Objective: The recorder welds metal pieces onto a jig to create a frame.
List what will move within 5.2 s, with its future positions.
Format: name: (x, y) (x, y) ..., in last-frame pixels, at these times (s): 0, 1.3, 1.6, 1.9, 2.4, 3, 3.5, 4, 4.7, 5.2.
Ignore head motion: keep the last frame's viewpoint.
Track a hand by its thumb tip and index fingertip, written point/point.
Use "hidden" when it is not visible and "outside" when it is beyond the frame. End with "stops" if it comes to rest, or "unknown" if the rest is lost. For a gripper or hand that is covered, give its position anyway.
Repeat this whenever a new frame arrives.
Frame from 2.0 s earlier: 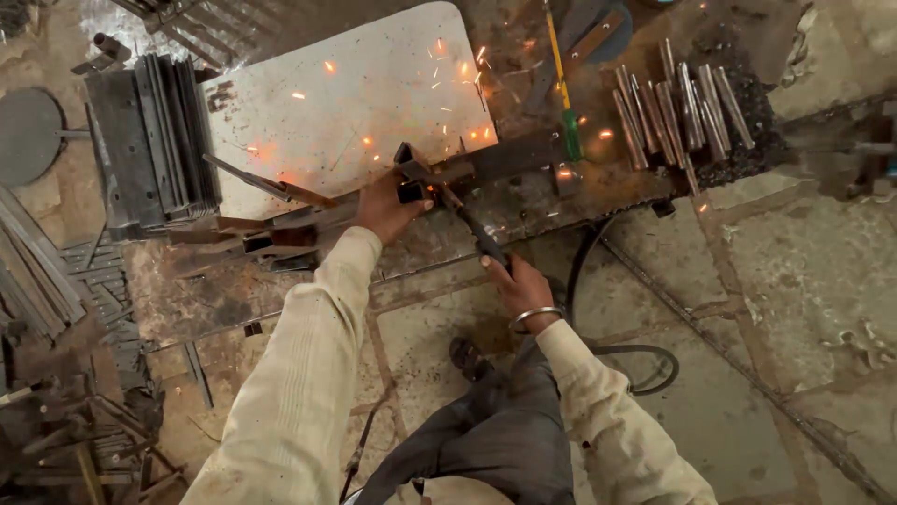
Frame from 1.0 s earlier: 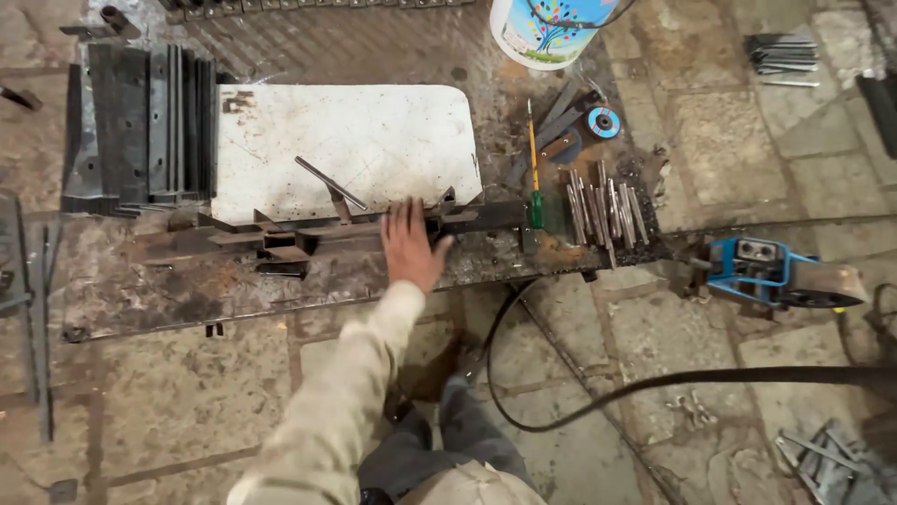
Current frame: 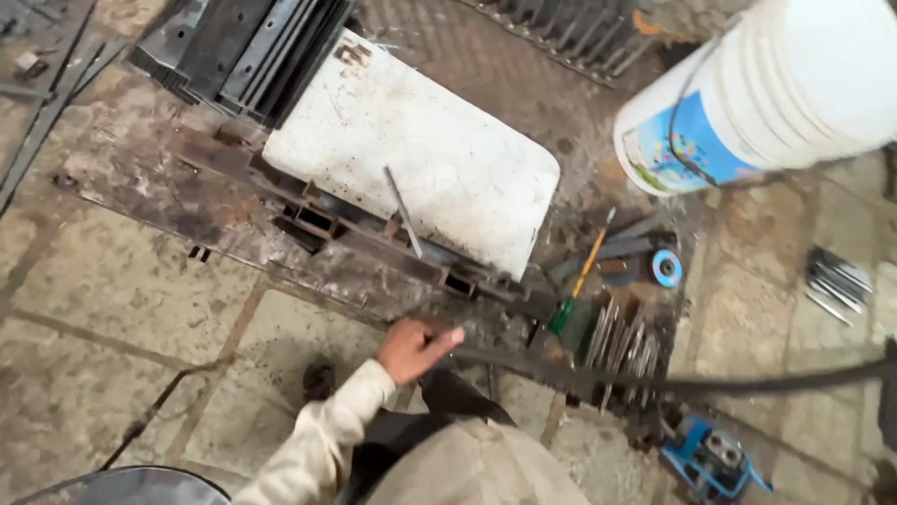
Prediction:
black MIG welding torch with cable: hidden (472, 195) (469, 200) (468, 201) (476, 185) (473, 192) (479, 186) (502, 183) (514, 189) (516, 193)
left hand: (455, 331)/(417, 346) (497, 310)/(487, 319) (504, 307)/(491, 316) (502, 309)/(494, 315) (498, 306)/(492, 313) (493, 300)/(477, 306) (485, 300)/(470, 309) (476, 299)/(463, 306) (455, 278)/(424, 244) (444, 274)/(405, 230)
right hand: (846, 175)/(862, 210) (466, 203)/(507, 188) (468, 207)/(507, 190) (457, 207)/(507, 192) (476, 189)/(520, 174) (466, 196)/(504, 184) (470, 190)/(518, 183) (493, 189)/(544, 188) (503, 186)/(540, 199) (506, 189)/(538, 212)

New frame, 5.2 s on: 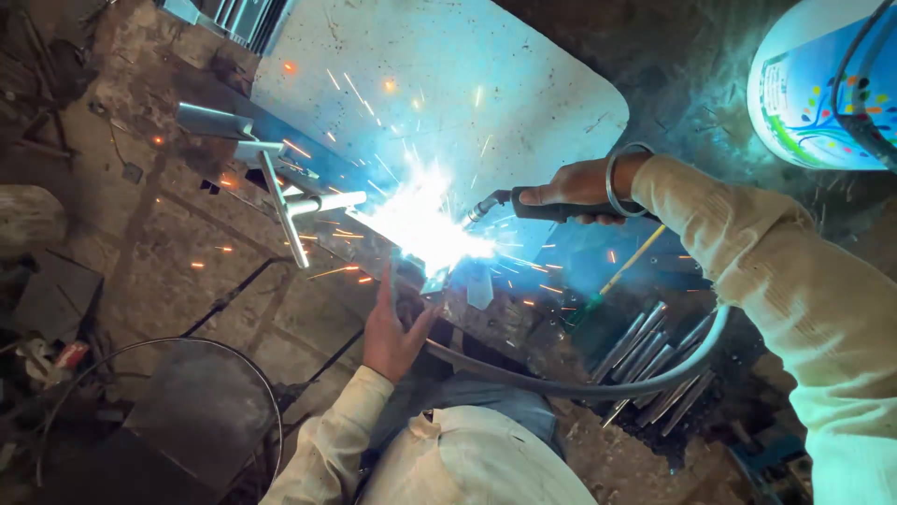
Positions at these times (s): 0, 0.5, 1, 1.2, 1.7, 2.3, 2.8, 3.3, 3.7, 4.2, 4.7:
black MIG welding torch with cable: (535, 203) (541, 207) (542, 210) (542, 212) (539, 214) (538, 223) (544, 235) (540, 243) (543, 239) (540, 243) (536, 246)
left hand: (436, 311)/(388, 256) (430, 307)/(379, 256) (422, 299)/(381, 246) (418, 298)/(378, 246) (405, 286)/(388, 262) (401, 274)/(379, 244) (402, 272)/(376, 217) (401, 272)/(375, 214) (404, 263)/(378, 211) (396, 269)/(374, 211) (400, 264)/(384, 207)
right hand: (521, 200)/(566, 228) (526, 201)/(571, 226) (532, 205)/(572, 230) (531, 207)/(574, 231) (530, 209)/(571, 236) (534, 220)/(564, 249) (537, 236)/(554, 262) (536, 245)/(554, 268) (537, 243)/(547, 265) (538, 245)/(549, 266) (541, 251)/(538, 265)

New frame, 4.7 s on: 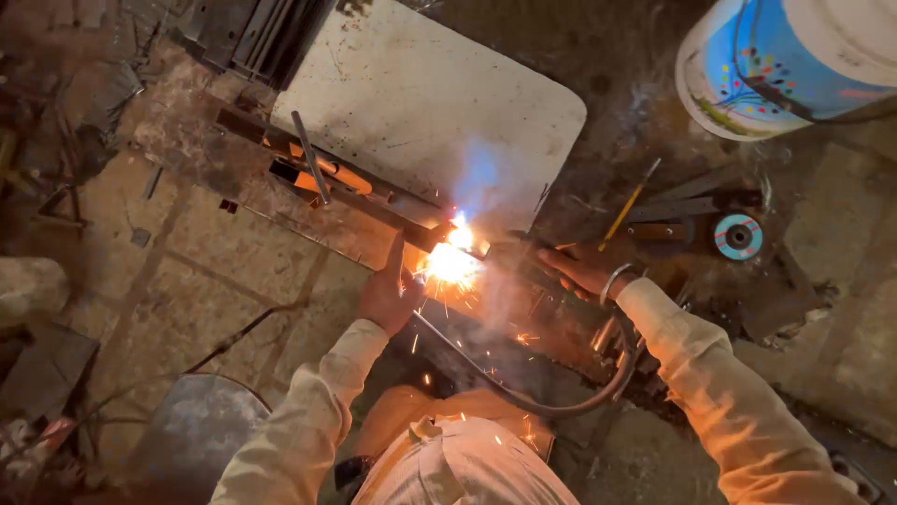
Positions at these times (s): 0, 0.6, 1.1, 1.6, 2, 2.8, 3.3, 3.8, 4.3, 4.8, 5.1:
black MIG welding torch with cable: (541, 252) (570, 319) (563, 310) (548, 296) (539, 290) (540, 284) (537, 279) stops
left hand: (416, 281)/(397, 230) (408, 280)/(403, 236) (463, 303)/(453, 280) (523, 275)/(495, 250) (522, 278)/(479, 259) (524, 280)/(485, 252) (518, 277)/(481, 248) (517, 276)/(501, 267) (519, 274)/(503, 263) (518, 272)/(500, 260) (518, 269)/(503, 253)
right hand: (544, 254)/(547, 272) (584, 317)/(564, 342) (580, 306)/(550, 323) (562, 295)/(536, 307) (553, 286)/(526, 302) (549, 281)/(526, 293) (548, 279)/(523, 292) (546, 279)/(521, 290) (542, 275)/(516, 284) (544, 273)/(520, 285) (548, 273)/(524, 288)

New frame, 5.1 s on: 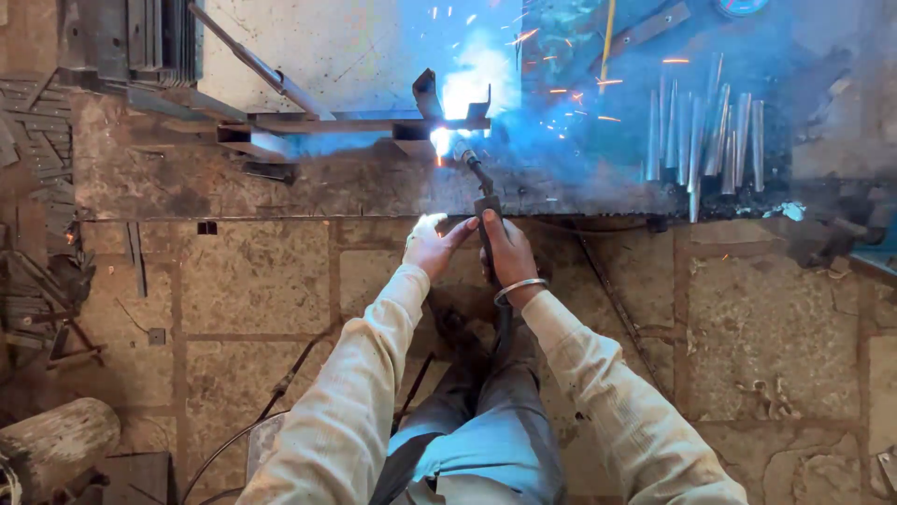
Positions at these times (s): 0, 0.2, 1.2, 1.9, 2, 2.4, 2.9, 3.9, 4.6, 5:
black MIG welding torch with cable: (488, 216) (486, 215) (486, 222) (586, 223) (584, 212) outside outside outside outside outside
left hand: (472, 223)/(459, 217) (472, 220)/(460, 221) (473, 228)/(429, 211) (448, 317)/(454, 308) (427, 332)/(438, 312) (234, 320)/(260, 293) outside/(34, 272) outside outside outside
right hand: (491, 211)/(482, 237) (491, 212)/(480, 236) (490, 217)/(477, 237) (647, 199)/(560, 201) (659, 176)/(558, 178) (22, 136)/(10, 90) outside outside outside (366, 223)/(375, 219)

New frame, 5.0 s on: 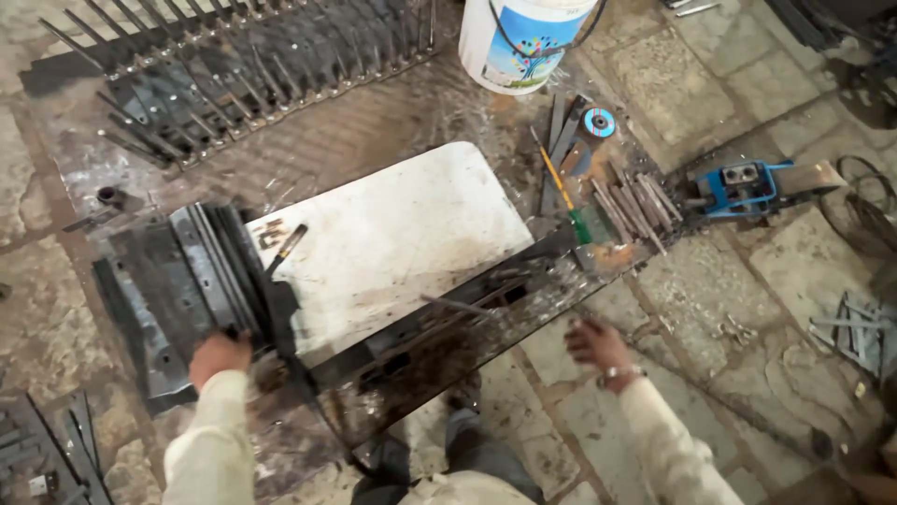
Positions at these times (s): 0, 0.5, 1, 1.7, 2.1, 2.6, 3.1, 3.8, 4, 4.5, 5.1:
black MIG welding torch with cable: (282, 302) (282, 302) (282, 302) (282, 302) (282, 302) (282, 302) (282, 302) (282, 302) (301, 314) (317, 448) (462, 487)
short steel rod: hidden hidden (649, 258) (385, 355) (395, 340) (443, 330) (459, 344) (448, 359) (454, 352) (467, 338) (470, 335)
left hand: (249, 330)/(222, 339) (251, 401)/(221, 396) (278, 333)/(261, 323) (384, 368)/(398, 339) (406, 361)/(400, 344) (448, 340)/(435, 331) (463, 353)/(448, 345) (451, 367)/(431, 357) (453, 357)/(437, 354) (455, 351)/(463, 354) (473, 344)/(464, 338)
right hand: (578, 323)/(571, 322) (599, 259)/(620, 251) (617, 277)/(614, 274) (390, 364)/(402, 356) (405, 386)/(424, 371) outside/(381, 502) (333, 469)/(356, 454) (321, 378)/(340, 365) (322, 382)/(340, 370) outside/(367, 496) outside

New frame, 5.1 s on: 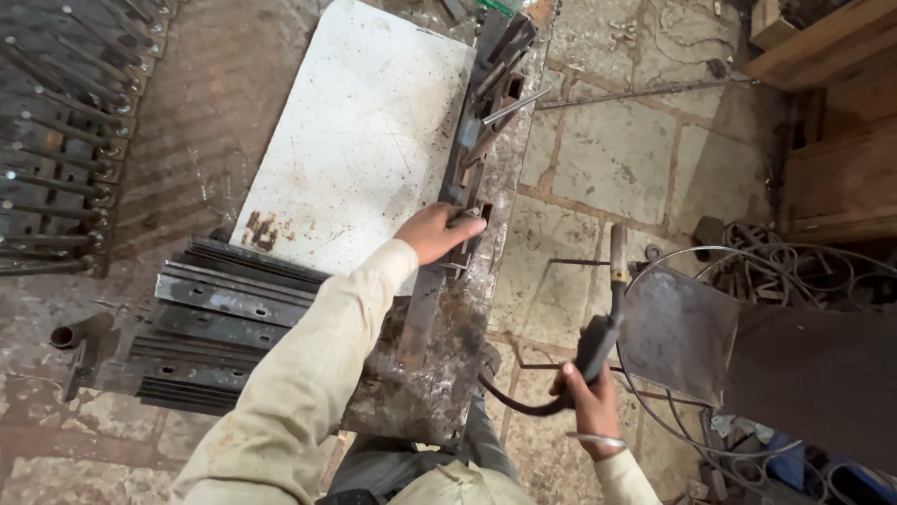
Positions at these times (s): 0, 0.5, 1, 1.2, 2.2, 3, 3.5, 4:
black MIG welding torch with cable: (596, 346) (549, 333) (541, 334) (540, 334) (513, 307) (512, 297) (517, 298) (528, 309)
left hand: (478, 221)/(458, 221) (477, 223)/(459, 222) (480, 227)/(459, 232) (490, 220)/(470, 223) (519, 223)/(505, 224) (517, 229)/(505, 228) (517, 227)/(503, 227) (522, 218)/(507, 216)
right hand: (566, 367)/(570, 363) (538, 366)/(544, 347) (535, 365)/(539, 353) (536, 358)/(537, 347) (517, 326)/(519, 339) (510, 317)/(512, 334) (514, 314)/(513, 327) (525, 326)/(523, 322)

